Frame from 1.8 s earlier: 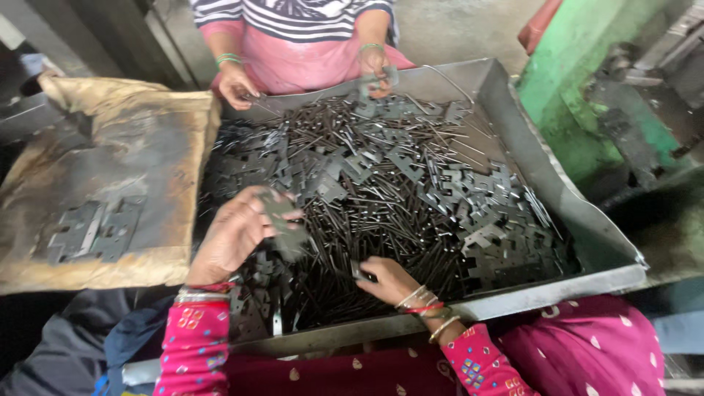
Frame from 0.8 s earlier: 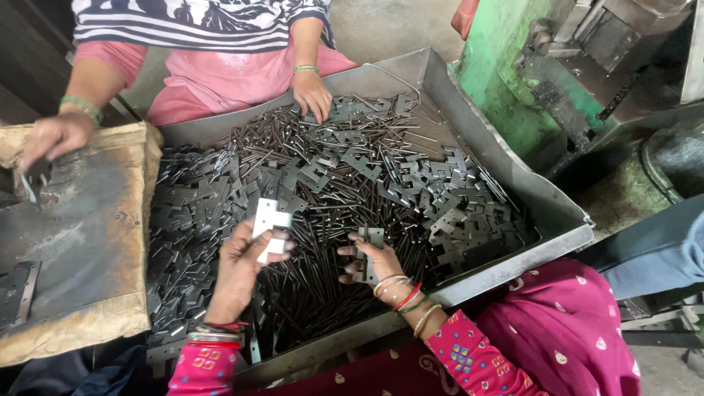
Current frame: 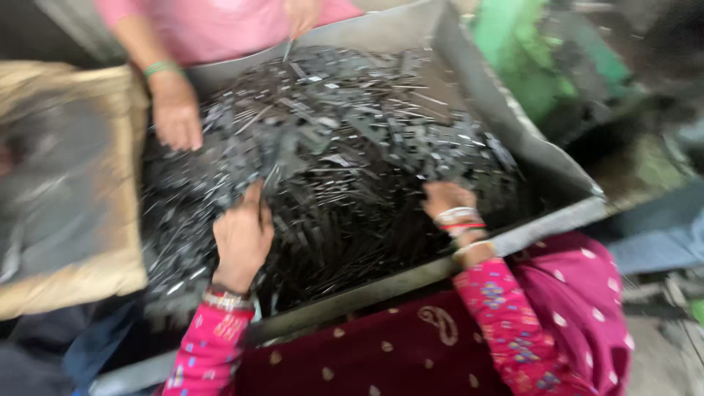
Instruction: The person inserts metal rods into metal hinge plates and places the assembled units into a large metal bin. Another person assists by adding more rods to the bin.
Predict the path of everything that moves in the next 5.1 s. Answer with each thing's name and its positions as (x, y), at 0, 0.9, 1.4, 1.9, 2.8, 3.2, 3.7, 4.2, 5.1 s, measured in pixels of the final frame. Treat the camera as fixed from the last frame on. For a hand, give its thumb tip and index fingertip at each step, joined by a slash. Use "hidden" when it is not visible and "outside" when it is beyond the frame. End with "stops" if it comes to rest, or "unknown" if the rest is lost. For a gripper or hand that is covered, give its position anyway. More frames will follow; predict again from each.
notched steel hinge plate: (269, 178) (31, 236) hidden hidden hidden hidden hidden hidden hidden
notched steel hinge plate: (272, 176) (50, 229) hidden hidden hidden hidden hidden hidden hidden
notched steel hinge plate: hidden hidden (407, 181) (412, 206) (378, 226) (194, 162) (53, 242) stops
notched steel hinge plate: hidden hidden hidden hidden (338, 216) (192, 164) (37, 248) stops
notched steel hinge plate: hidden hidden hidden hidden hidden hidden hidden (473, 181) (376, 232)
left hand: (261, 206)/(258, 182) (225, 223)/(215, 223) (268, 252)/(262, 250) (277, 232)/(267, 234) (346, 236)/(339, 211) (194, 210)/(186, 210) (158, 206)/(138, 202) (260, 239)/(259, 239) (247, 207)/(252, 185)
right hand: (421, 204)/(428, 196) (435, 202)/(451, 188) (437, 177)/(440, 176) (411, 186)/(399, 203) (376, 209)/(362, 209) (386, 194)/(405, 174) (448, 169)/(457, 163) (495, 156)/(461, 158) (370, 245)/(373, 234)

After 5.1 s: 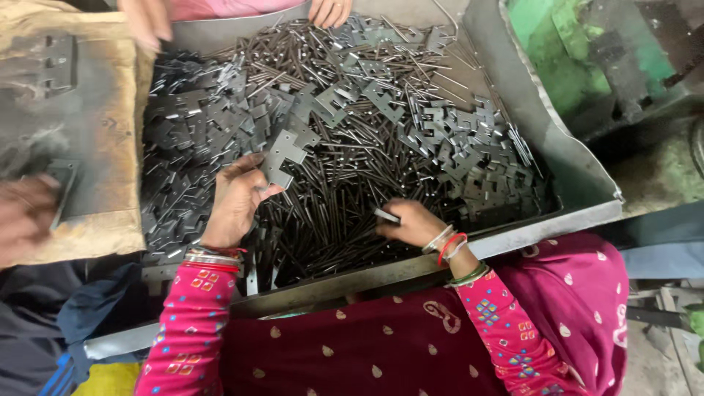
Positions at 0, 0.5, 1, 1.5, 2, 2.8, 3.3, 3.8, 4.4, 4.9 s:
long metal tongs: hidden hidden hidden hidden hidden (519, 193) (519, 193) (437, 201) (316, 213) (293, 180)
notched steel hinge plate: (387, 216) (376, 208) (122, 130) (61, 182) hidden hidden hidden hidden hidden hidden
notched steel hinge plate: (284, 157) (365, 211) (119, 133) (36, 188) hidden hidden hidden hidden hidden hidden
left hand: (263, 176)/(269, 154) (374, 221)/(359, 195) (122, 167)/(108, 147) (227, 178)/(209, 179) (271, 227)/(267, 210) (307, 268)/(299, 238) (305, 254)/(296, 230) (327, 225)/(324, 214) (311, 213)/(316, 188) (261, 183)/(236, 169)
right hand: (381, 228)/(384, 218) (386, 194)/(373, 201) (346, 247)/(348, 222) (334, 253)/(335, 232) (343, 255)/(355, 244) (363, 235)/(369, 216) (444, 233)/(456, 218) (455, 170)/(464, 165) (341, 262)/(352, 232) (300, 203)/(292, 201)

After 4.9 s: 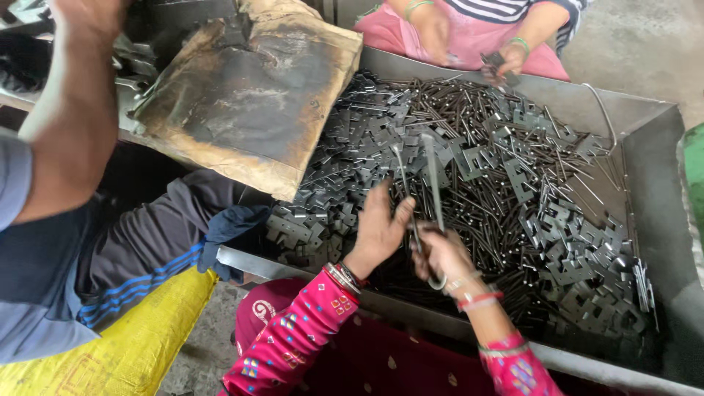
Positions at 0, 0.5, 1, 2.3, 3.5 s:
long metal tongs: (424, 211) (335, 167) (399, 224) (316, 224) (420, 238)
left hand: (407, 202)/(392, 181) (269, 145)/(265, 131) (266, 145)/(267, 134) (263, 149)/(270, 140) (359, 172)/(355, 180)
right hand: (421, 233)/(412, 228) (346, 195)/(351, 168) (443, 254)/(437, 215) (351, 235)/(341, 209) (457, 278)/(456, 243)

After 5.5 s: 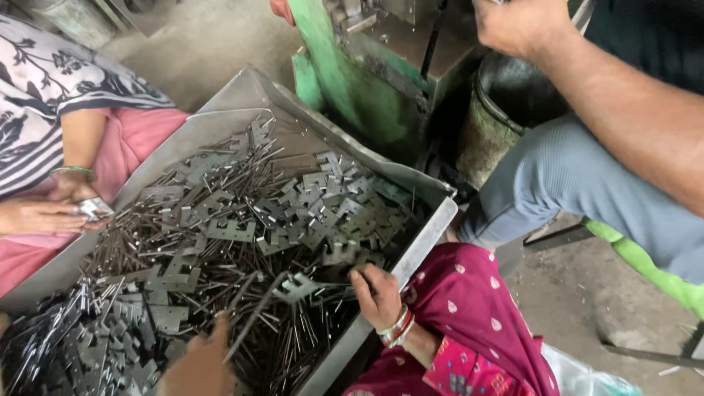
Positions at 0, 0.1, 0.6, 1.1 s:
long metal tongs: (249, 308) (241, 298) (366, 198) (255, 292)
left hand: (223, 352)/(223, 309) (224, 341)/(219, 293) (358, 227)/(349, 209) (241, 351)/(248, 303)
right hand: (512, 10)/(505, 1) (521, 3)/outside outside (391, 231)/(387, 239)

